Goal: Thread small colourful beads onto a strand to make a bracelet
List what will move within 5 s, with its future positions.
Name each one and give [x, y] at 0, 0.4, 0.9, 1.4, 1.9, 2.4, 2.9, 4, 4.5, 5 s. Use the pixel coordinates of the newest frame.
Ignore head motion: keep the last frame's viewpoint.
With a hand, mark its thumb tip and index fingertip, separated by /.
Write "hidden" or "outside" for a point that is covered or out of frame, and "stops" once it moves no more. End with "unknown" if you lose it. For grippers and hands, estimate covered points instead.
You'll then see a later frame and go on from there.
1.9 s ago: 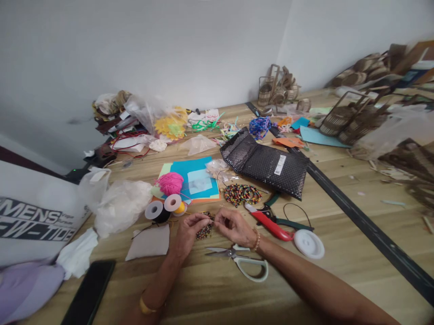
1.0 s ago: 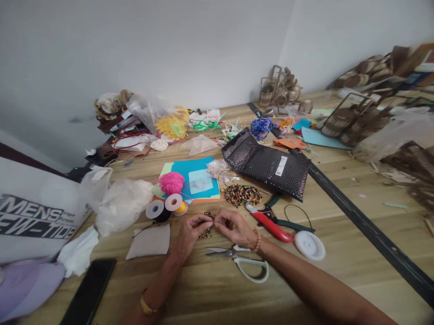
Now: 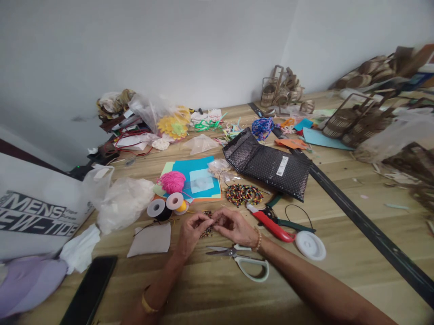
thin beading cord: [214, 223] [215, 222] [221, 214] [221, 215] [221, 216] [213, 220] stops
right hand: [213, 228]/[212, 223] [214, 222]/[216, 226] [221, 210]/[223, 214] [221, 210]/[223, 214] [222, 211]/[225, 215] [218, 223]/[219, 229] [218, 225]/[219, 230] stops

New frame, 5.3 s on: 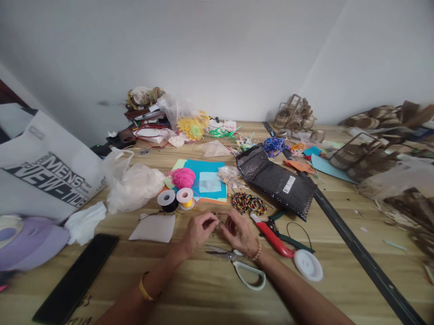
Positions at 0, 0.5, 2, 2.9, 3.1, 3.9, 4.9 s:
thin beading cord: [220, 223] [220, 219] [228, 215] [226, 216] [223, 219] stops
left hand: [218, 222]/[218, 227] [216, 217]/[216, 221] [216, 224]/[217, 226] [219, 219]/[218, 220] stops
right hand: [221, 225]/[219, 216] [221, 222]/[219, 220] [231, 210]/[231, 214] [227, 215]/[228, 221] [225, 220]/[226, 226] stops

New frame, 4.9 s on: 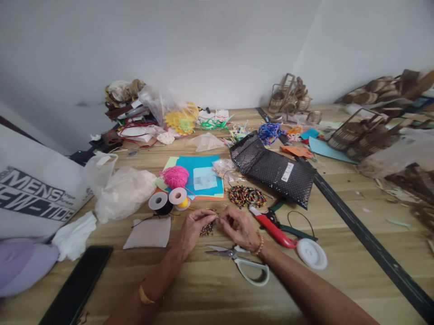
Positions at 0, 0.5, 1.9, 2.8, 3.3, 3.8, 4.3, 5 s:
right hand: [222, 220]/[223, 226] [221, 219]/[223, 225] [220, 220]/[220, 225] [226, 210]/[223, 212] [217, 222]/[214, 216] [217, 219]/[214, 222] [227, 217]/[217, 215] [220, 222]/[216, 217]

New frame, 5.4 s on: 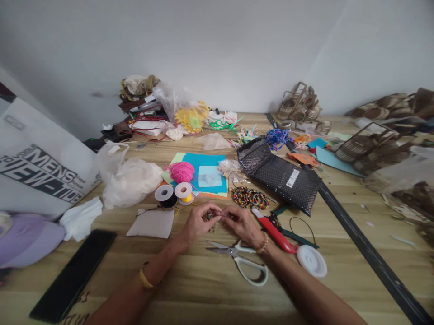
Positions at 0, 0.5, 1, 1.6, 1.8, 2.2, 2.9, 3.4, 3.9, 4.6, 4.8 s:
thin beading cord: [222, 216] [222, 214] [222, 213] [223, 216] [222, 215] [222, 215] [227, 213] [233, 212] stops
left hand: [218, 216]/[220, 215] [219, 214]/[217, 218] [218, 212]/[216, 218] [222, 214]/[217, 220] [222, 213]/[217, 219] [221, 214]/[217, 219] [216, 230]/[216, 229] [221, 223]/[224, 225] [222, 222]/[223, 227] [220, 222]/[227, 223] [219, 219]/[222, 223]
right hand: [222, 218]/[222, 221] [223, 216]/[223, 220] [224, 215]/[223, 219] [219, 219]/[219, 214] [220, 218]/[220, 219] [221, 217]/[222, 221] [229, 209]/[231, 212] [236, 201]/[236, 205] stops

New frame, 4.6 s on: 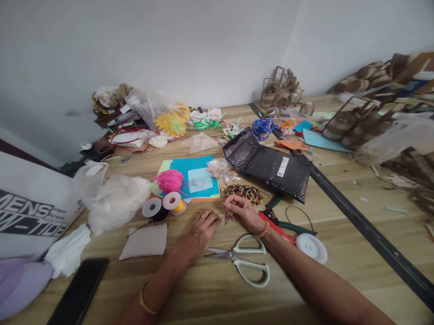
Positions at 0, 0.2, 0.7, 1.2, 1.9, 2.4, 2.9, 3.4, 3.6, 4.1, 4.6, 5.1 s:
thin beading cord: [227, 214] [227, 215] [226, 215] [225, 215] [215, 215] stops
left hand: [215, 227]/[222, 226] [213, 224]/[217, 228] [210, 223]/[215, 220] [211, 221]/[214, 223] [211, 216]/[208, 220] [212, 217]/[210, 219] [212, 218]/[210, 218] [212, 218]/[210, 219] [212, 218]/[210, 219] [214, 221]/[213, 221] stops
right hand: [225, 205]/[227, 208] [225, 206]/[227, 209] [223, 207]/[226, 210] [223, 208]/[225, 211] [220, 216]/[220, 220] [217, 221]/[217, 226] [217, 220]/[217, 226] [218, 220]/[217, 226] [218, 220]/[217, 227] [216, 220]/[216, 223] [215, 221]/[216, 223] [217, 221]/[214, 218]

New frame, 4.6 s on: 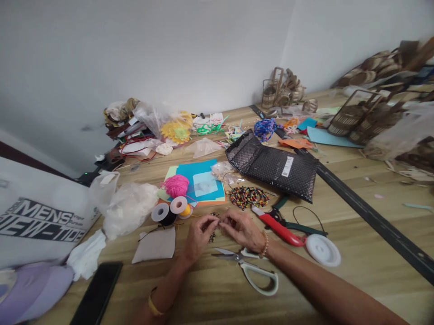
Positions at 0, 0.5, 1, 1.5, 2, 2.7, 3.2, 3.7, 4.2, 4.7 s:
thin beading cord: [220, 222] [221, 221] [221, 220] [228, 216] [227, 217] [221, 220] stops
right hand: [221, 223]/[223, 226] [223, 223]/[220, 221] [222, 222]/[223, 226] [230, 211]/[230, 217] [228, 212]/[230, 217] [226, 223]/[224, 227] stops

